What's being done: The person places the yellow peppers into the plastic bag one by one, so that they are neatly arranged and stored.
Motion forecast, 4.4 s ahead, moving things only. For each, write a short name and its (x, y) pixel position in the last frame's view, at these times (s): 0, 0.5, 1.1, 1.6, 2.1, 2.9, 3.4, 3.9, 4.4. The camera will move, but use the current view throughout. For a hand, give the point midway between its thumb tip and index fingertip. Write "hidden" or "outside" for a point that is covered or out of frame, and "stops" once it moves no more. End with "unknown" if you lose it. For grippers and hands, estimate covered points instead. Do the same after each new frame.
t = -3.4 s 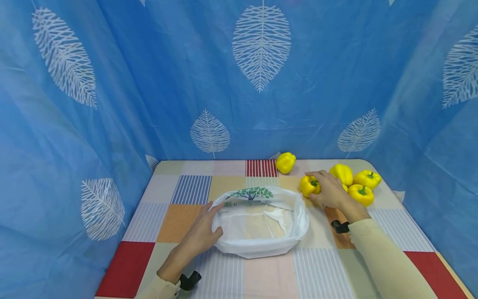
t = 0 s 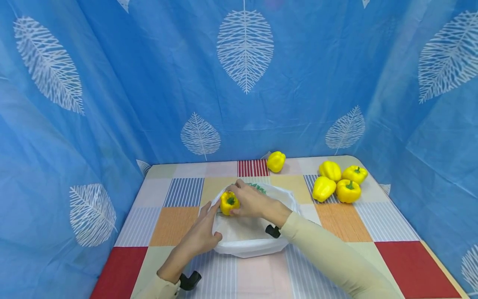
yellow bell pepper: (276, 161) (276, 161) (276, 161) (275, 161) (275, 162) (284, 166) stops
right hand: (230, 202) (241, 184) (267, 157) (276, 155) (276, 161) (281, 163) (284, 165) stops

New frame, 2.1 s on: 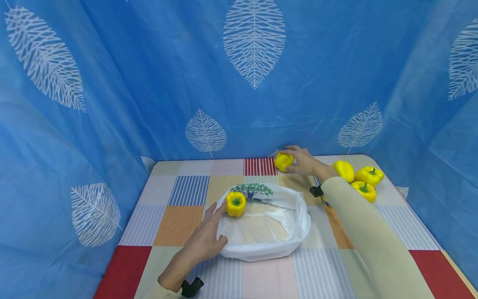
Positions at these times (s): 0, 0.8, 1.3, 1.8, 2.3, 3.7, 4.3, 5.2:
yellow bell pepper: (284, 161) (293, 165) (294, 166) (296, 166) (297, 166) (286, 168) (267, 191) (255, 200)
right hand: (285, 161) (291, 163) (293, 165) (296, 164) (297, 164) (288, 164) (268, 192) (256, 200)

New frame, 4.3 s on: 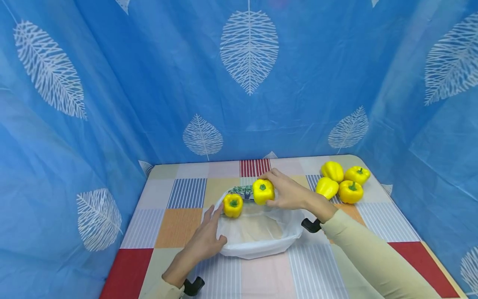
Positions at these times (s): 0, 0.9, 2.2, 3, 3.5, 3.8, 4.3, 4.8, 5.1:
yellow bell pepper: (263, 191) (252, 200) stops
right hand: (264, 192) (253, 200) (257, 199) (299, 186) (330, 184) (334, 183) (327, 180) (329, 181) (325, 182)

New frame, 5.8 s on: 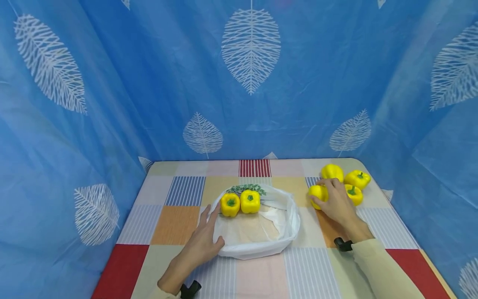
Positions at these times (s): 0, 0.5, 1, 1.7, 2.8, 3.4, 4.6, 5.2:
yellow bell pepper: (318, 196) (316, 197) (315, 194) (310, 191) (296, 187) (279, 190) (268, 202) (269, 202)
right hand: (317, 192) (316, 194) (316, 193) (311, 186) (296, 183) (277, 189) (268, 202) (268, 202)

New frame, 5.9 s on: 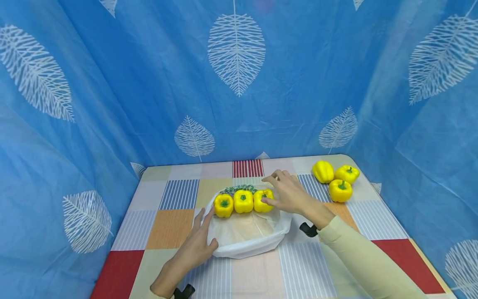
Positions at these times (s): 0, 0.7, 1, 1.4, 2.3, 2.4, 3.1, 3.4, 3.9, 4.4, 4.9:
yellow bell pepper: (323, 171) (323, 171) (323, 171) (317, 168) (315, 171) (314, 171) (314, 170) (314, 170) (309, 171) (304, 169) (300, 170)
right hand: (265, 192) (294, 172) (309, 167) (315, 166) (313, 169) (312, 169) (315, 171) (315, 171) (312, 168) (307, 169) (303, 171)

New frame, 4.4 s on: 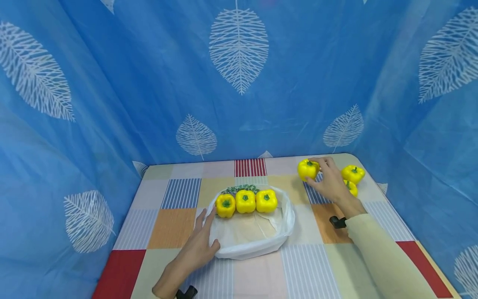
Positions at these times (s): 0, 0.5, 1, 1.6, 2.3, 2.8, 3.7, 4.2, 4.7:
yellow bell pepper: (308, 170) (304, 172) (295, 176) (286, 185) (263, 200) (242, 215) (226, 225) (222, 226) (222, 226)
left hand: (218, 226) (218, 226) (217, 225) (216, 223) (215, 219) (210, 220) stops
right hand: (311, 169) (307, 172) (299, 175) (288, 182) (263, 200) (244, 215) (226, 227) (224, 228) (231, 224)

